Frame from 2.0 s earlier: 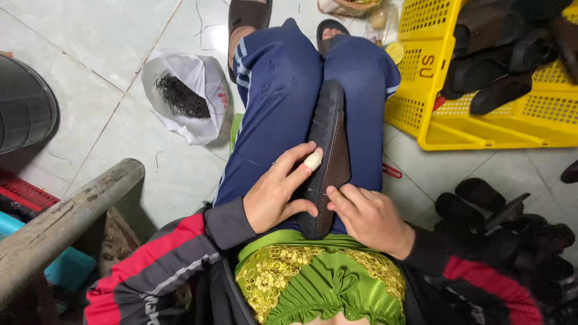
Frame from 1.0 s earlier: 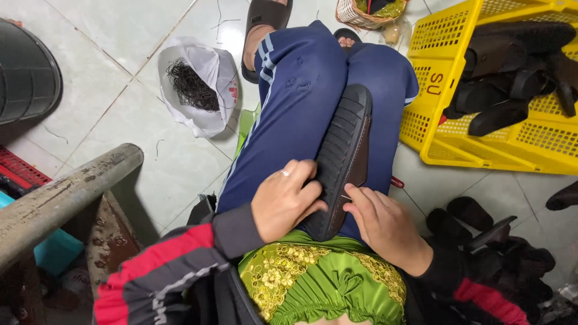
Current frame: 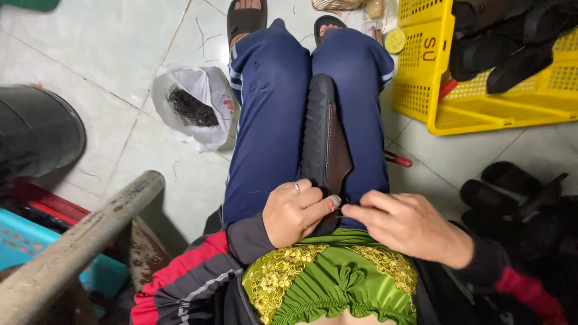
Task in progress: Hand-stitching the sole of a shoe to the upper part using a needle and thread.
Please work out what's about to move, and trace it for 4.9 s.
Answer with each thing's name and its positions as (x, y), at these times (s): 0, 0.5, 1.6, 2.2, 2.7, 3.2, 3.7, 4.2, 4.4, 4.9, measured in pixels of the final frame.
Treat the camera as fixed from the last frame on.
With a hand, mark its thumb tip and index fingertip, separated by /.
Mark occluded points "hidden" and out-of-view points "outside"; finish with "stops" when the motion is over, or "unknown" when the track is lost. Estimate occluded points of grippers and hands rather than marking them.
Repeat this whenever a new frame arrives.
wooden-handled stitching awl: (350, 215) (442, 189) (367, 190) (356, 190) (352, 187) (368, 193) (346, 189) (345, 187) (347, 205) (368, 204)
thin stitching thread: (260, 191) (361, 189) (290, 172) hidden hidden hidden (259, 187) (263, 185) (263, 186) (327, 192)
left hand: (333, 202)/(329, 209) (332, 214)/(313, 198) (259, 145)/(262, 115) (329, 211)/(316, 144) (321, 208)/(302, 204) (315, 191)/(310, 177) (337, 206)/(330, 207) (336, 204)/(330, 201) (336, 205)/(329, 204) (319, 195)/(308, 201)
right hand: (366, 218)/(349, 210) (461, 184)/(454, 153) (356, 199)/(338, 180) (352, 194)/(331, 179) (348, 195)/(348, 180) (363, 195)/(332, 182) (360, 196)/(351, 187) (357, 194)/(349, 183) (356, 205)/(343, 199) (351, 210)/(353, 170)

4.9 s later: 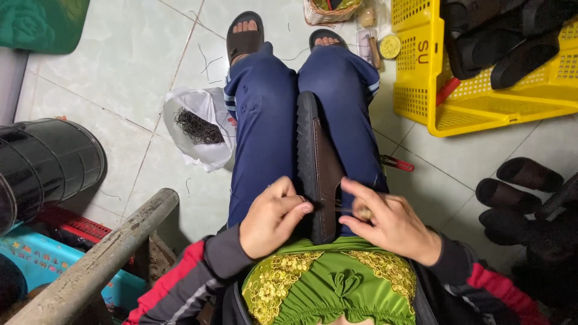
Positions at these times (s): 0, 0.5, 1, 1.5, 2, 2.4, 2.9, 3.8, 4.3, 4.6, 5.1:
wooden-handled stitching awl: (361, 213) (361, 212) (360, 193) (352, 198) (347, 198) (344, 203) (341, 210) (369, 217) (357, 203) (357, 189) (359, 192)
thin stitching thread: (318, 203) (317, 187) (246, 178) (246, 178) (247, 186) (248, 192) (248, 199) (325, 200) (319, 192) (289, 182) (246, 168)
left hand: (310, 207)/(303, 213) (278, 130)/(304, 150) (316, 209)/(288, 164) (319, 217)/(303, 156) (309, 225)/(301, 217) (308, 211)/(304, 185) (322, 207)/(321, 209) (290, 194)/(309, 201) (248, 133)/(272, 154) (298, 185)/(282, 148) (321, 212)/(304, 151)
right hand: (346, 219)/(343, 180) (342, 212)/(334, 203) (350, 199)/(327, 183) (345, 203)/(325, 188) (340, 204)/(338, 184) (343, 202)/(326, 188) (353, 213)/(337, 200) (350, 216)/(342, 208) (346, 206)/(336, 190) (345, 197)/(325, 179) (348, 199)/(327, 182)

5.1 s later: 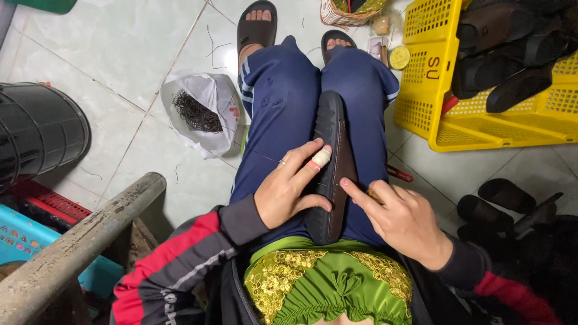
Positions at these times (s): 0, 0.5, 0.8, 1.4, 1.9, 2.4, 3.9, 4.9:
wooden-handled stitching awl: (373, 194) (359, 195) (355, 197) (368, 205) (380, 212) (355, 192) (357, 185) hidden
thin stitching thread: (264, 156) hidden hidden hidden (254, 195) (259, 191) (298, 157) hidden
left hand: (333, 210)/(328, 147) (326, 198)/(302, 197) (320, 189)/(323, 189) (327, 198)/(320, 172) (333, 213)/(335, 177) (340, 211)/(340, 204) (269, 144)/(285, 114) (331, 202)/(326, 134)
right hand: (360, 200)/(342, 181) (348, 200)/(352, 179) (348, 200)/(350, 177) (392, 202)/(360, 179) (372, 217)/(368, 199) (361, 197)/(356, 187) (364, 193)/(351, 165) (346, 188)/(334, 171)

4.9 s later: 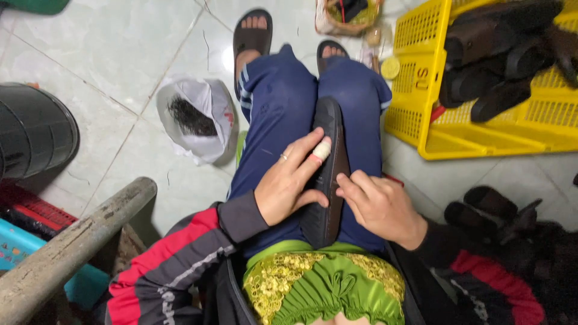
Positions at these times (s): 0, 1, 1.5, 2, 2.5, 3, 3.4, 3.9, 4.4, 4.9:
wooden-handled stitching awl: hidden hidden (354, 208) (360, 193) (371, 192) (394, 194) (383, 218) (373, 202) (364, 188) (351, 189)
thin stitching thread: hidden hidden (269, 185) (276, 184) (345, 195) (338, 194) (342, 196) (304, 164) (271, 152) (274, 159)
left hand: (331, 205)/(329, 139) (321, 197)/(317, 173) (345, 206)/(339, 206) (351, 206)/(343, 206) (339, 208)/(336, 201) (325, 198)/(307, 197) (330, 140)/(327, 173) (287, 138)/(295, 117) (330, 203)/(330, 139) (330, 216)/(318, 206)
right hand: (345, 192)/(334, 175) (342, 197)/(334, 179) (372, 212)/(352, 199) (370, 200)/(361, 185) (380, 198)/(372, 190) (391, 202)/(385, 164) (360, 214)/(354, 205) (363, 189)/(344, 172) (365, 190)/(339, 175) (346, 194)/(350, 174)

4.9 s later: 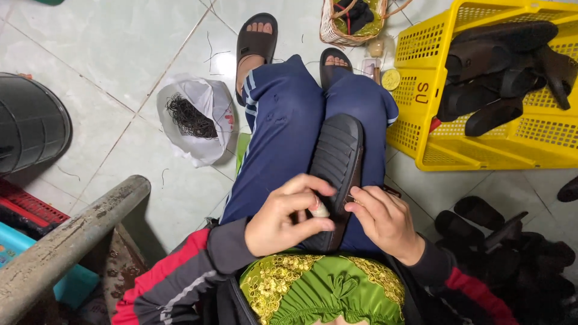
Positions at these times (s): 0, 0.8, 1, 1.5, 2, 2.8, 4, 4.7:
brown sandal with black sole: (334, 181) (337, 178) (340, 179) (341, 181) (341, 185) (347, 182) (338, 181) (349, 180)
wooden-handled stitching awl: (353, 199) (384, 216) (358, 195) (369, 199) (384, 213) (379, 189) hidden (364, 210)
thin stitching thread: (278, 170) (284, 184) (283, 185) (338, 192) (364, 202) (297, 155) hidden (287, 181)
left hand: (333, 227)/(321, 217) (347, 211)/(347, 206) (349, 214)/(344, 209) (345, 215)/(319, 186) (357, 157)/(345, 183) (347, 201)/(350, 156) (333, 198)/(327, 182) (352, 207)/(347, 205)
right hand: (348, 204)/(352, 184) (378, 220)/(356, 212) (372, 202)/(362, 194) (366, 198)/(359, 180) (365, 217)/(361, 213) (374, 192)/(355, 178) (371, 198)/(355, 182) (375, 214)/(364, 213)

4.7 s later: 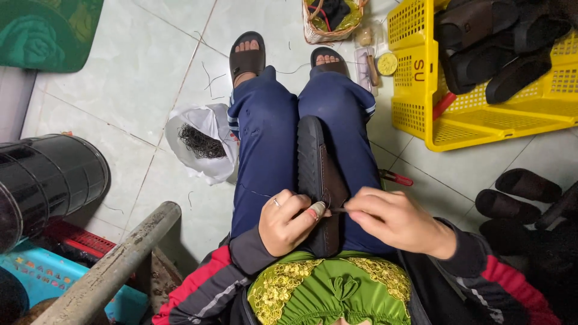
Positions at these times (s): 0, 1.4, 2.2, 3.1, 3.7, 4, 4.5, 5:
brown sandal with black sole: (321, 183) (319, 189) (316, 186) (312, 191) (308, 184) (315, 184) (322, 184) (321, 185)
wooden-handled stitching awl: (341, 210) hidden (358, 189) (337, 192) (379, 196) (347, 184) (356, 194) (365, 205)
thin stitching thread: (259, 193) (287, 173) (254, 166) (241, 198) (248, 191) (254, 188) (292, 190) (328, 193)
left hand: (327, 210)/(323, 208) (256, 158)/(263, 132) (320, 205)/(308, 150) (310, 195)/(303, 183) (322, 201)/(330, 188) (328, 202)/(320, 206) (327, 202)/(319, 204) (305, 196)/(306, 209)
right hand: (353, 213)/(342, 214) (357, 189)/(331, 177) (361, 190)/(326, 176) (336, 198)/(331, 182) (379, 207)/(346, 192) (358, 190)/(347, 179) (391, 193)/(373, 187) (352, 199)/(341, 204)

